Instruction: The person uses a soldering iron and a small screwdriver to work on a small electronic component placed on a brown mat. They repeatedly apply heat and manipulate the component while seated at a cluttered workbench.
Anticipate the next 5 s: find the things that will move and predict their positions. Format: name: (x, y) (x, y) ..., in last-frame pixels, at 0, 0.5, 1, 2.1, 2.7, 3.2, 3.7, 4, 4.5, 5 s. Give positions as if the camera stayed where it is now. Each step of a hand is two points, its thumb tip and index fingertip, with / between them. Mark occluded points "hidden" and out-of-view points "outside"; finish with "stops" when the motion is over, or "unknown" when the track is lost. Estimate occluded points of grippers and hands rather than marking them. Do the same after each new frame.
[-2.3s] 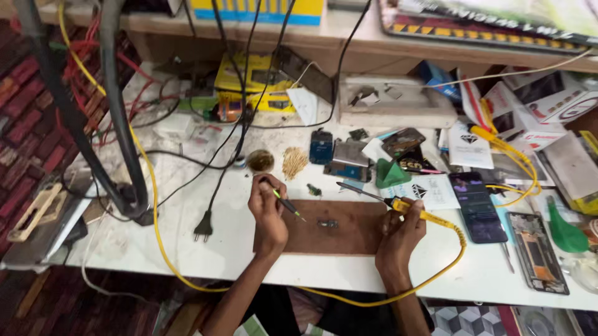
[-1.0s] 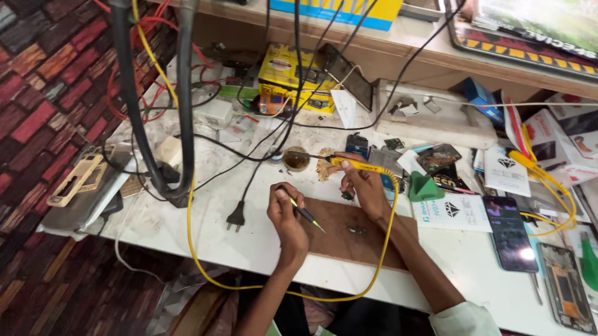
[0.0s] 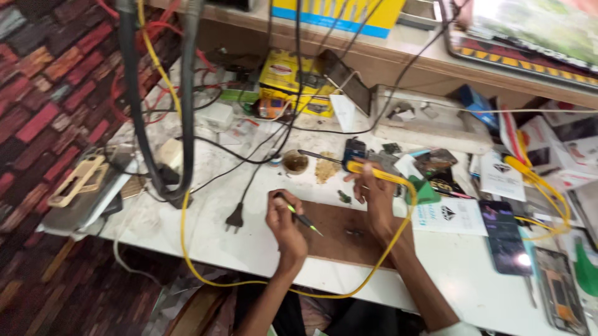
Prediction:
yellow soldering iron: (355, 166) (442, 250) (431, 256) (428, 255) (424, 252) (421, 254) (422, 254) (424, 255) (419, 254) (419, 253)
small black and green screwdriver: (299, 216) (333, 203) (348, 213) (350, 219) (352, 218) (352, 218) stops
left hand: (276, 195)/(293, 200) (323, 181)/(332, 187) (350, 198)/(353, 205) (352, 206)/(354, 211) (356, 206)/(355, 211) (355, 206)/(356, 210) (354, 203)/(354, 208) (352, 201)/(352, 207) stops
right hand: (367, 166)/(355, 166) (465, 246)/(447, 251) (452, 247)/(435, 260) (451, 247)/(433, 259) (443, 246)/(428, 255) (442, 245)/(431, 252) (444, 248)/(437, 250) (445, 247)/(436, 254) (440, 247)/(431, 252) (439, 244)/(421, 254)

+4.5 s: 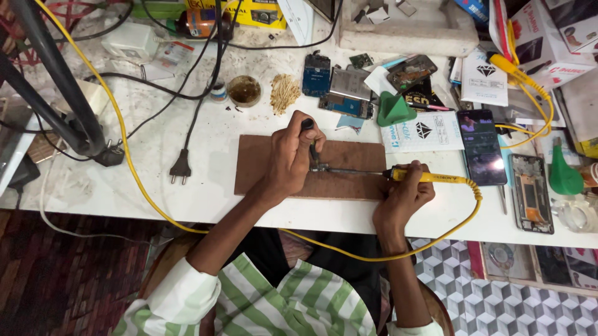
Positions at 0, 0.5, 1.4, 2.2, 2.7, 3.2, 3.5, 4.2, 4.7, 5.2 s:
yellow soldering iron: (396, 175) (395, 175) (395, 169) (389, 176) (387, 179) (403, 123) (347, 85) (304, 99) (306, 97) (414, 165)
left hand: (314, 126)/(315, 131) (312, 125)/(314, 130) (317, 128)/(317, 135) (319, 129)/(320, 128) (324, 131)/(323, 134) (317, 131)/(318, 131) (320, 140)/(320, 140) (321, 146)/(323, 149) (314, 152)/(316, 152) (300, 140)/(306, 143)
right hand: (419, 165)/(409, 171) (417, 163)/(397, 175) (389, 154)/(386, 169) (384, 176)/(385, 173) (382, 172)/(382, 179) (413, 125)/(405, 127) (356, 78)/(350, 87) (308, 108)/(305, 95) (311, 104)/(306, 93) (448, 166)/(427, 165)

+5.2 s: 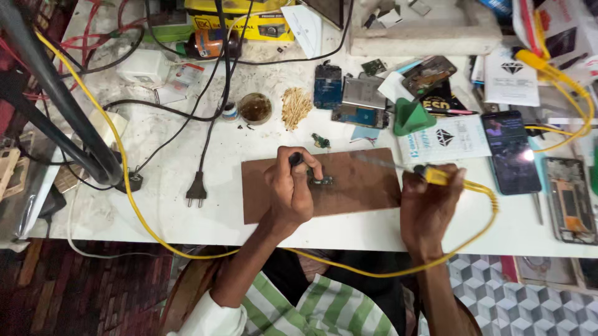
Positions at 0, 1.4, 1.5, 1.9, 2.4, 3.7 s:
yellow soldering iron: (428, 174) (412, 188) (410, 184) (406, 188) (401, 185) (409, 181)
right hand: (466, 175)/(442, 174) (442, 171)/(426, 183) (440, 174)/(430, 185) (434, 177)/(422, 183) (429, 174)/(418, 186) (438, 170)/(427, 179)

